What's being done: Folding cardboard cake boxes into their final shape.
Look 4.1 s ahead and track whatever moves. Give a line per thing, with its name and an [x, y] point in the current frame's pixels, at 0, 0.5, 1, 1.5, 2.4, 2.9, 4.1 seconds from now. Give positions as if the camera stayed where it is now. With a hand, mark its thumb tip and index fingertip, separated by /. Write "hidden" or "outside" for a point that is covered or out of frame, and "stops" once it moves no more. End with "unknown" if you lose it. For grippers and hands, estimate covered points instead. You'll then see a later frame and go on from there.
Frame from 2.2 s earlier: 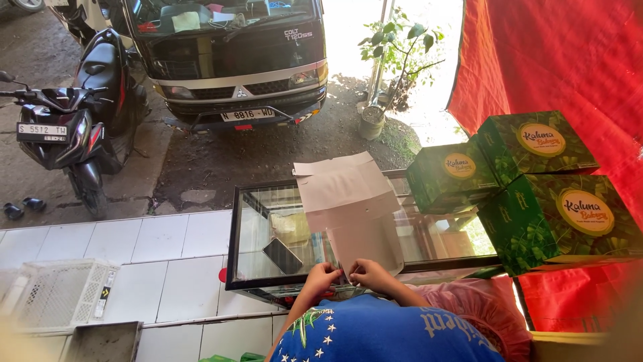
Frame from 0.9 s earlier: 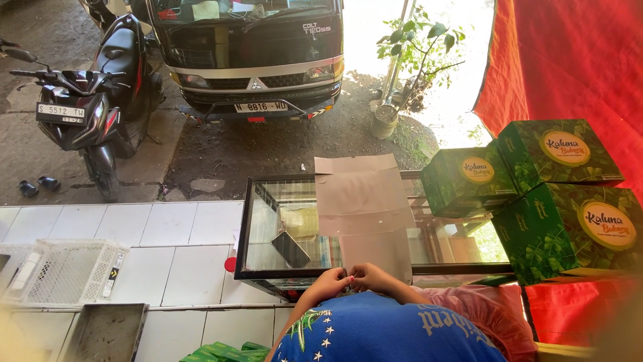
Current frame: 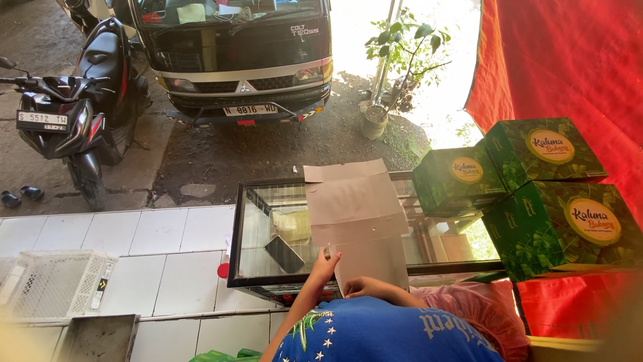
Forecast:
left hand: [340, 254]/[331, 249] [334, 249]/[327, 236] [331, 254]/[331, 234] [330, 257]/[323, 246] [333, 258]/[335, 258] [338, 255]/[342, 255] [341, 255]/[345, 255]
right hand: [346, 299]/[346, 298] [348, 302]/[345, 302] [333, 226]/[334, 213] [333, 238]/[333, 237] [343, 257]/[340, 253] [348, 256]/[343, 246] [351, 257]/[345, 248]

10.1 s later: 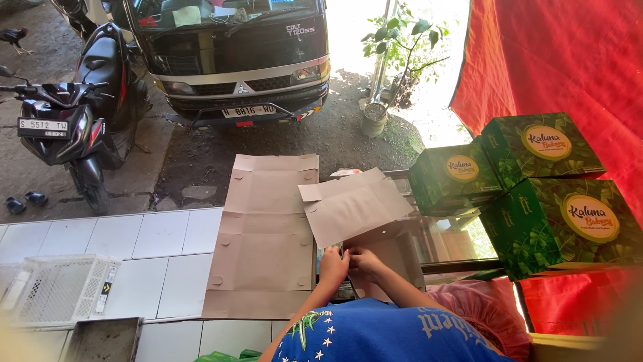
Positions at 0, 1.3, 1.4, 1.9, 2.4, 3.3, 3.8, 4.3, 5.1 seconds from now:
green cardboard cake box with brown inside: [364, 229] [367, 220] [366, 218] [360, 189] [344, 227] [343, 227] [344, 228] [359, 231] [357, 231]
left hand: [348, 250]/[341, 253] [348, 269]/[332, 279] [347, 259]/[337, 266] [379, 223]/[376, 191] [381, 226]/[380, 209] [381, 227]/[377, 224] [357, 223]/[356, 218] [380, 248]/[379, 242] [382, 247]/[379, 242]
right hand: [347, 250]/[344, 252] [414, 241]/[417, 235] [417, 235]/[414, 230] [421, 226]/[410, 212] [385, 252]/[383, 248] [390, 253]/[389, 245] [397, 247]/[392, 241] [387, 244]/[385, 249] [385, 242]/[382, 246]

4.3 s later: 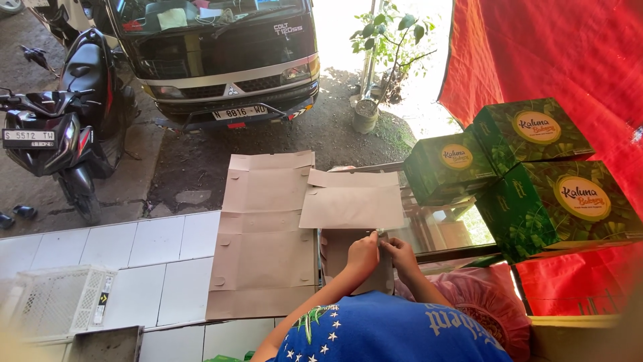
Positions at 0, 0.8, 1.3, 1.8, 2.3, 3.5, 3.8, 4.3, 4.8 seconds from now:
left hand: [375, 245]/[374, 240] [377, 244]/[374, 239] [375, 244]/[373, 236] [371, 240]/[372, 241] [372, 242]/[374, 243] [373, 252]/[368, 242] [372, 253]/[366, 243] [357, 268]/[337, 243] [359, 273]/[353, 267]
right hand: [382, 241]/[380, 246] [380, 239]/[378, 244] [384, 237]/[382, 241] [381, 243]/[379, 244] [376, 245]/[375, 246] [383, 212]/[379, 211] [384, 221]/[380, 211] [382, 227]/[378, 222] [384, 225]/[382, 222]

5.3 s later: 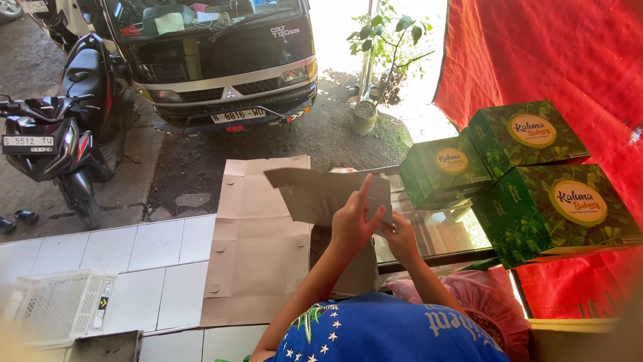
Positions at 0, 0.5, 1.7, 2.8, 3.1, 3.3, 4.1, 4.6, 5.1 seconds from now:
green cardboard cake box with brown inside: [337, 223] [349, 217] [349, 206] [333, 219] [332, 224] [329, 218] [338, 211] [334, 219] [367, 236]
left hand: [382, 210]/[365, 174] [356, 201]/[351, 195] [368, 219]/[365, 209] [369, 228]/[366, 219] [371, 231]/[366, 221] [369, 229]/[365, 220] [369, 225]/[371, 213] [373, 230]/[373, 220] [321, 207]/[301, 198]
right hand: [379, 223]/[376, 213] [390, 213]/[388, 210] [376, 215]/[381, 215] [378, 224]/[383, 221] [380, 226]/[385, 224] [375, 228]/[381, 226] [372, 240]/[382, 228] [372, 249]/[384, 237] [425, 225]/[426, 217]

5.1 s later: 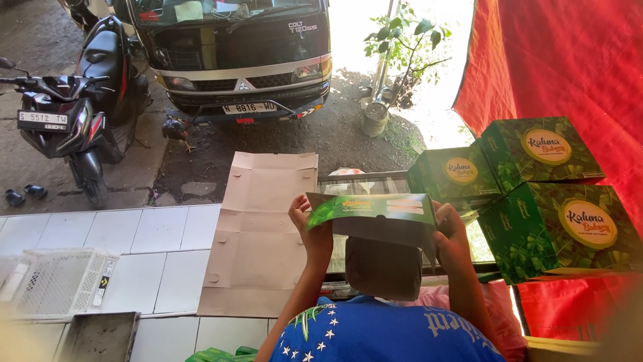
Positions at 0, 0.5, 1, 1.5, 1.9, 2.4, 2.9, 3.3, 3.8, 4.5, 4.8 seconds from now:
green cardboard cake box with brown inside: [375, 239] [371, 223] [373, 228] [376, 229] [377, 227] [398, 231] [396, 231] [394, 232] [392, 232] [395, 231] [389, 235]
left hand: [330, 207]/[311, 196] [323, 211]/[327, 204] [341, 215]/[341, 211] [346, 215]/[347, 210] [346, 213]/[343, 210] [357, 224]/[362, 211] [361, 223]/[362, 219] [361, 225]/[362, 220] [361, 225]/[358, 229] [366, 235]/[367, 227] [360, 237]/[347, 213]
right hand: [436, 233]/[437, 225] [438, 196]/[442, 191] [388, 208]/[384, 205] [378, 220]/[378, 218] [379, 218]/[380, 216] [370, 227]/[373, 221] [371, 228]/[373, 220] [367, 231]/[369, 225] [370, 231]/[370, 225] [375, 224]/[374, 210] [366, 224]/[367, 212]

